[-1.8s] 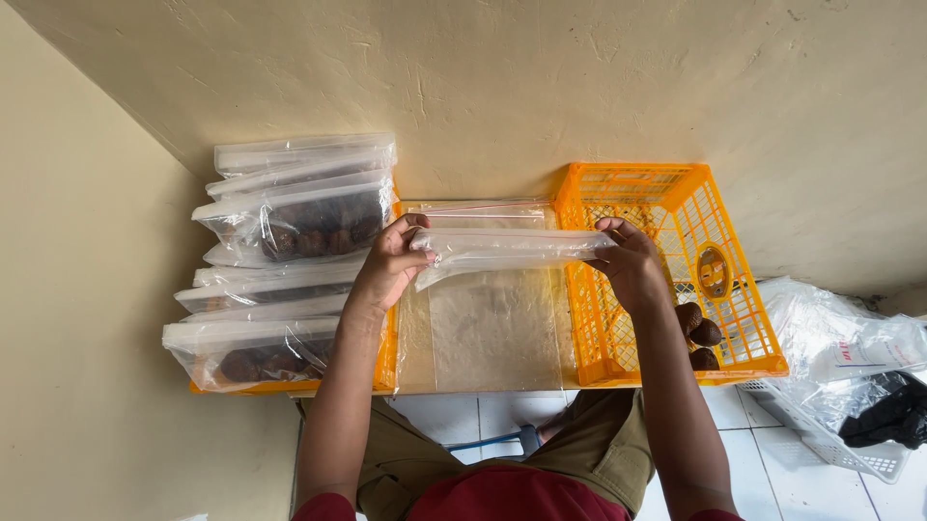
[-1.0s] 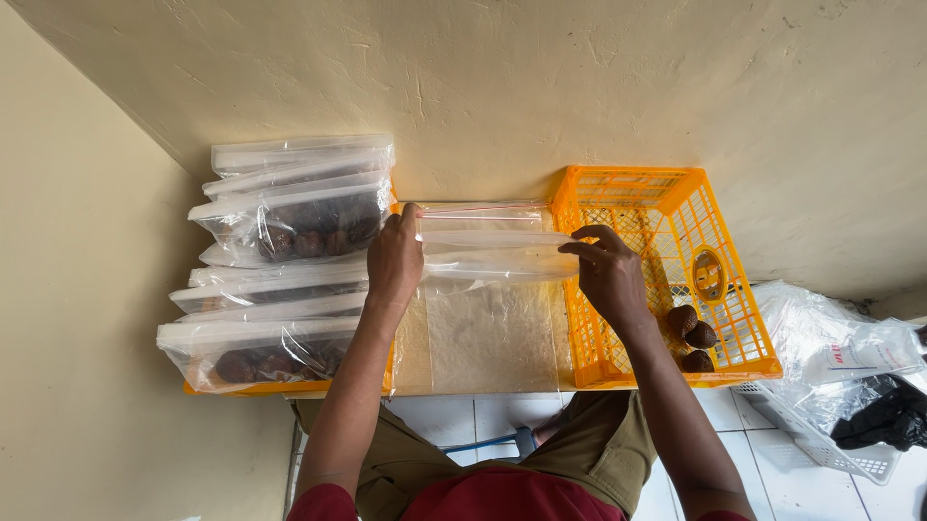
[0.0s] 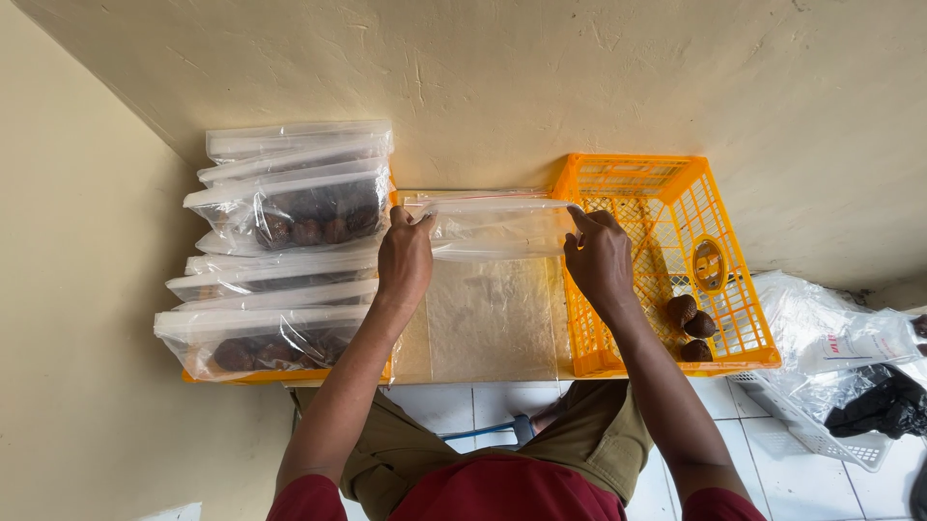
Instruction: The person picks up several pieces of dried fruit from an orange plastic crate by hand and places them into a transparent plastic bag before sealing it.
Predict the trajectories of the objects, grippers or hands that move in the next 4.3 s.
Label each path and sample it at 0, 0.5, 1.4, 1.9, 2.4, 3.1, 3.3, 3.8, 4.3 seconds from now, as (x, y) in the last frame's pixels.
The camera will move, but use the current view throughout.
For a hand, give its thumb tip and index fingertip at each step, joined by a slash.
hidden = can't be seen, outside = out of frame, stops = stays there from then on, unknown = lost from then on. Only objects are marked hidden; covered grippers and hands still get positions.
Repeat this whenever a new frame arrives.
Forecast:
left hand: (421, 239)/(430, 220) (431, 250)/(429, 210) (415, 224)/(404, 206) (440, 240)/(438, 214) (442, 236)/(440, 225) (424, 254)/(427, 215) (405, 248)/(408, 208) (417, 243)/(413, 213) (431, 252)/(428, 220)
right hand: (575, 239)/(573, 210) (569, 258)/(567, 219) (582, 230)/(586, 214) (585, 234)/(571, 221) (574, 243)/(573, 209) (586, 252)/(583, 216) (613, 249)/(593, 212) (585, 236)/(591, 226) (580, 240)/(561, 236)

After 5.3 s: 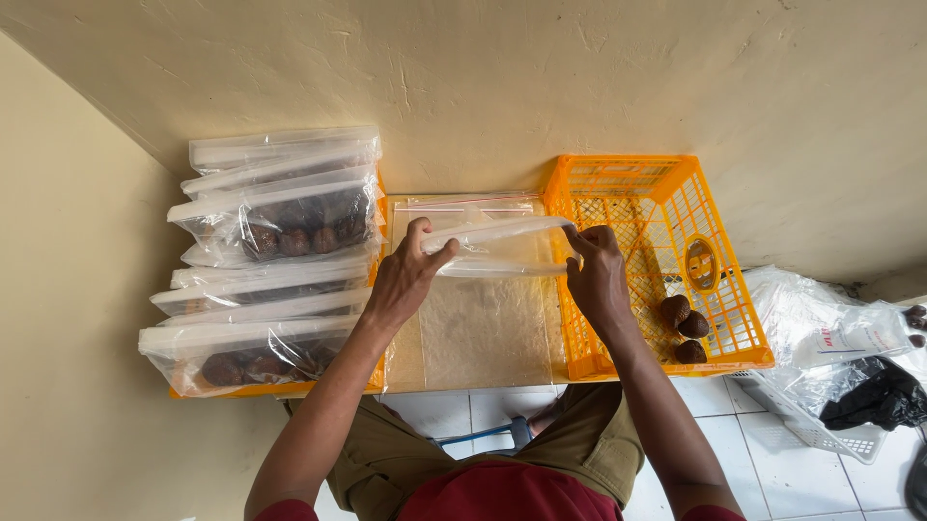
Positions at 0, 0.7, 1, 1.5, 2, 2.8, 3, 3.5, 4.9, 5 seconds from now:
clear plastic zip bag: (497, 247) (491, 248) (490, 249) (502, 250) (485, 243) (491, 245) (489, 256) (484, 268) stops
round brown fruit: (674, 310) (674, 310) (674, 310) (674, 310) (674, 310) (674, 310) (674, 310) (674, 310) (662, 293) (651, 270)
left hand: (426, 256)/(449, 250) (420, 259)/(428, 241) (416, 259)/(438, 235) (380, 261)/(403, 223) (403, 230)/(403, 223) (430, 252)/(445, 252) (433, 271)/(428, 246) (448, 286)/(436, 272) (460, 243)/(463, 235) (463, 243)/(467, 234)
right hand: (573, 260)/(567, 228) (563, 259)/(554, 225) (560, 269)/(551, 220) (600, 247)/(607, 219) (569, 236)/(578, 223) (560, 237)/(557, 224) (546, 282)/(546, 231) (540, 266)/(535, 252) (654, 311)/(659, 284) (644, 291)/(650, 257)

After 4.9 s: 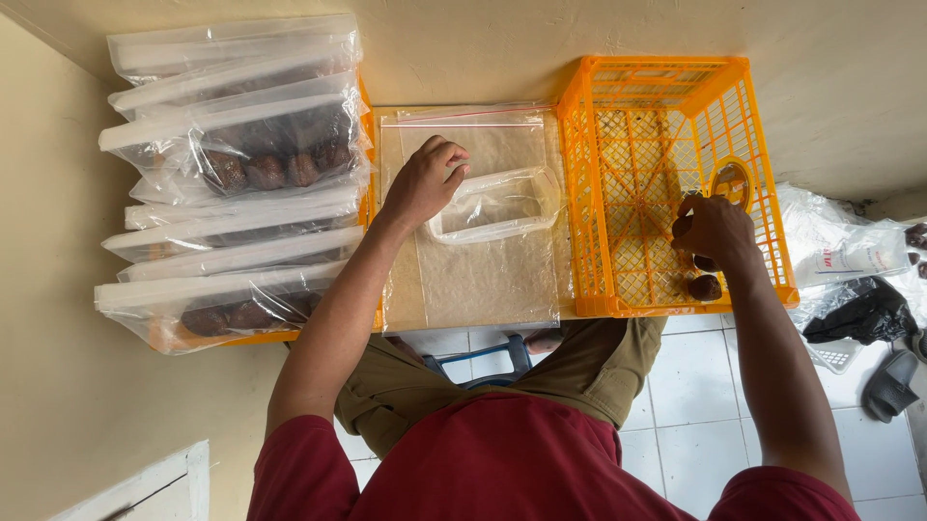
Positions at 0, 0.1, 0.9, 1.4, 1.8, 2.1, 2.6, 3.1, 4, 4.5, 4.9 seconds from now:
round brown fruit: (685, 227) (680, 205) (480, 179) (470, 207) stops
round brown fruit: (707, 262) (707, 262) (707, 262) (707, 262) (707, 262) (707, 262) (707, 262) (709, 260) (620, 166) (491, 157) (490, 190)
left hand: (462, 172)/(465, 163) (466, 173)/(471, 162) (482, 200)/(490, 163) (460, 227)/(476, 199) (461, 231)/(474, 206) (458, 221)/(460, 207) (450, 221)/(453, 207) (452, 205)/(453, 210) (465, 197)/(473, 187) (488, 178)/(474, 143) (476, 213)/(480, 182)
right hand: (674, 247)/(682, 217) (669, 227)/(680, 189) (493, 193)/(485, 158) (479, 219)/(475, 195) (481, 220)/(478, 203) (481, 221)/(477, 203) (524, 184)/(520, 164) (707, 266)/(715, 257) (615, 188)/(628, 144) (496, 171)/(507, 151) (494, 205)/(506, 183)

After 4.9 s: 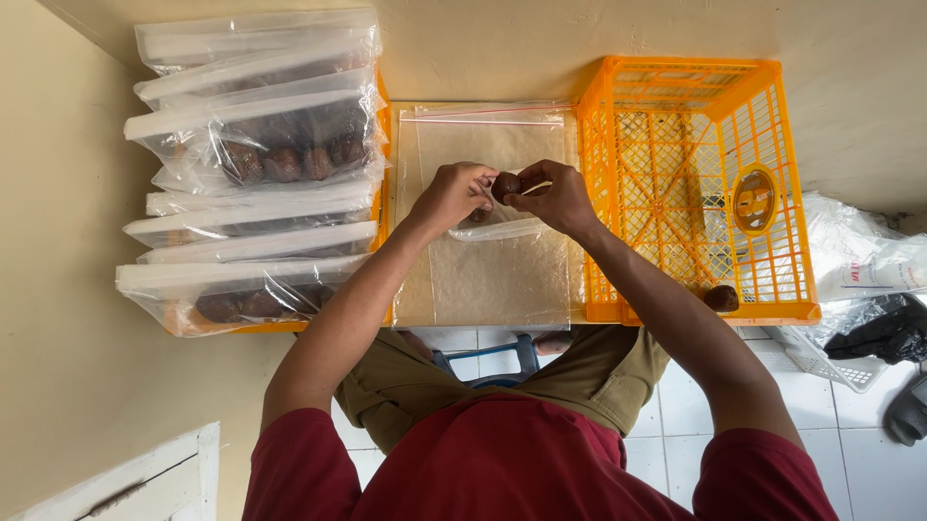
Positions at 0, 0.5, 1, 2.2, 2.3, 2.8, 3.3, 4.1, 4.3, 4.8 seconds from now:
round brown fruit: (505, 187) (509, 202) (517, 205) (517, 205) (517, 205) (517, 205) (517, 205) (517, 205) (517, 205) (501, 208)
round brown fruit: (721, 298) (721, 298) hidden (672, 189) (630, 159) (511, 160) (517, 167) (533, 205) (535, 209) (526, 206)
left hand: (490, 209)/(496, 178) (475, 222)/(484, 206) (488, 194)/(490, 177) (490, 170)/(494, 148) (492, 172)/(495, 147) (511, 173)/(506, 138) (506, 182)/(505, 152) (471, 210)/(469, 202) (454, 203)/(438, 185) (437, 200)/(423, 182)
right hand: (509, 202)/(523, 180) (515, 214)/(519, 196) (606, 168)/(607, 150) (666, 202)/(674, 171) (629, 177)/(638, 132) (508, 182)/(516, 139) (517, 187)/(519, 150) (541, 217)/(542, 196) (551, 188)/(554, 169) (563, 198)/(568, 161)

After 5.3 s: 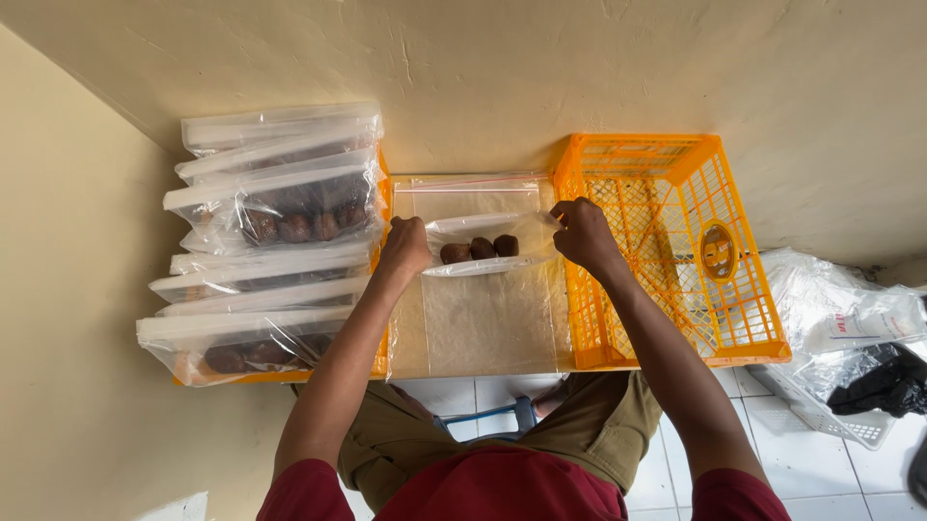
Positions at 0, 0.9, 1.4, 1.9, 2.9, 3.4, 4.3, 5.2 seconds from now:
clear plastic zip bag: (488, 243) (489, 237) (496, 220) (493, 224) (498, 238) (495, 223) (494, 237) (492, 221)
round brown fruit: (455, 253) (450, 259) (455, 245) (449, 249) (453, 259) (451, 245) (454, 274) (451, 249)
round brown fruit: (481, 249) (485, 259) (489, 253) (480, 255) (490, 266) (485, 254) (484, 276) (479, 253)
round brown fruit: (505, 246) (516, 245) (522, 237) (512, 243) (516, 258) (513, 244) (512, 257) (506, 240)
left hand: (417, 256)/(416, 237) (419, 234)/(411, 235) (387, 187)/(409, 194) (424, 217)/(416, 203) (410, 201)/(420, 222) (426, 202)/(420, 200) (419, 218)/(423, 214) (402, 195)/(409, 181)
right hand: (568, 237)/(552, 221) (574, 221)/(566, 221) (619, 209)/(586, 199) (575, 217)/(579, 204) (607, 216)/(584, 221) (581, 209)/(583, 204) (596, 211)/(586, 208) (604, 199)/(604, 186)

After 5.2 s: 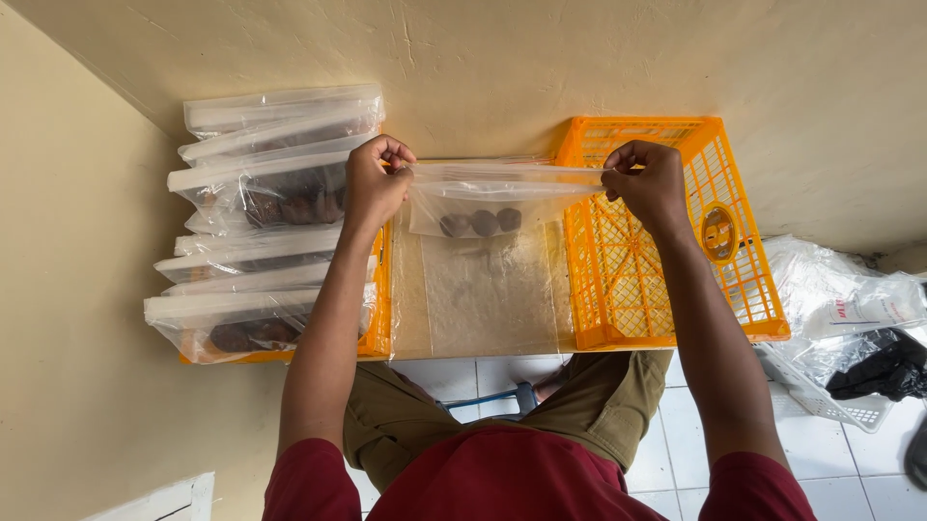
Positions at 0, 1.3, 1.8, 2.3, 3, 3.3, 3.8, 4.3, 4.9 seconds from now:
clear plastic zip bag: (495, 200) (490, 202) (503, 207) (514, 202) (497, 206) (500, 204) (501, 193) (504, 191) (510, 185)
round brown fruit: (455, 226) (439, 239) (460, 245) (469, 249) (451, 251) (455, 252) (450, 247) (455, 248) (459, 257)
round brown fruit: (484, 223) (470, 234) (487, 243) (498, 248) (478, 245) (484, 251) (478, 247) (483, 246) (487, 256)
round brown fruit: (508, 220) (496, 230) (515, 237) (527, 242) (504, 240) (508, 246) (504, 247) (508, 241) (514, 255)
left hand: (405, 175)/(412, 161) (398, 173)/(397, 165) (420, 190)/(428, 189) (406, 183)/(423, 181) (405, 174)/(399, 144) (411, 168)/(419, 172) (423, 163)/(412, 147) (412, 158)/(407, 154) (430, 149)/(422, 134)
right hand: (606, 179)/(606, 166) (608, 170)/(612, 164) (608, 186)/(603, 178) (648, 182)/(628, 173) (619, 181)/(608, 170) (632, 178)/(617, 173) (617, 161)/(626, 153) (636, 153)/(625, 157) (634, 142)/(645, 140)

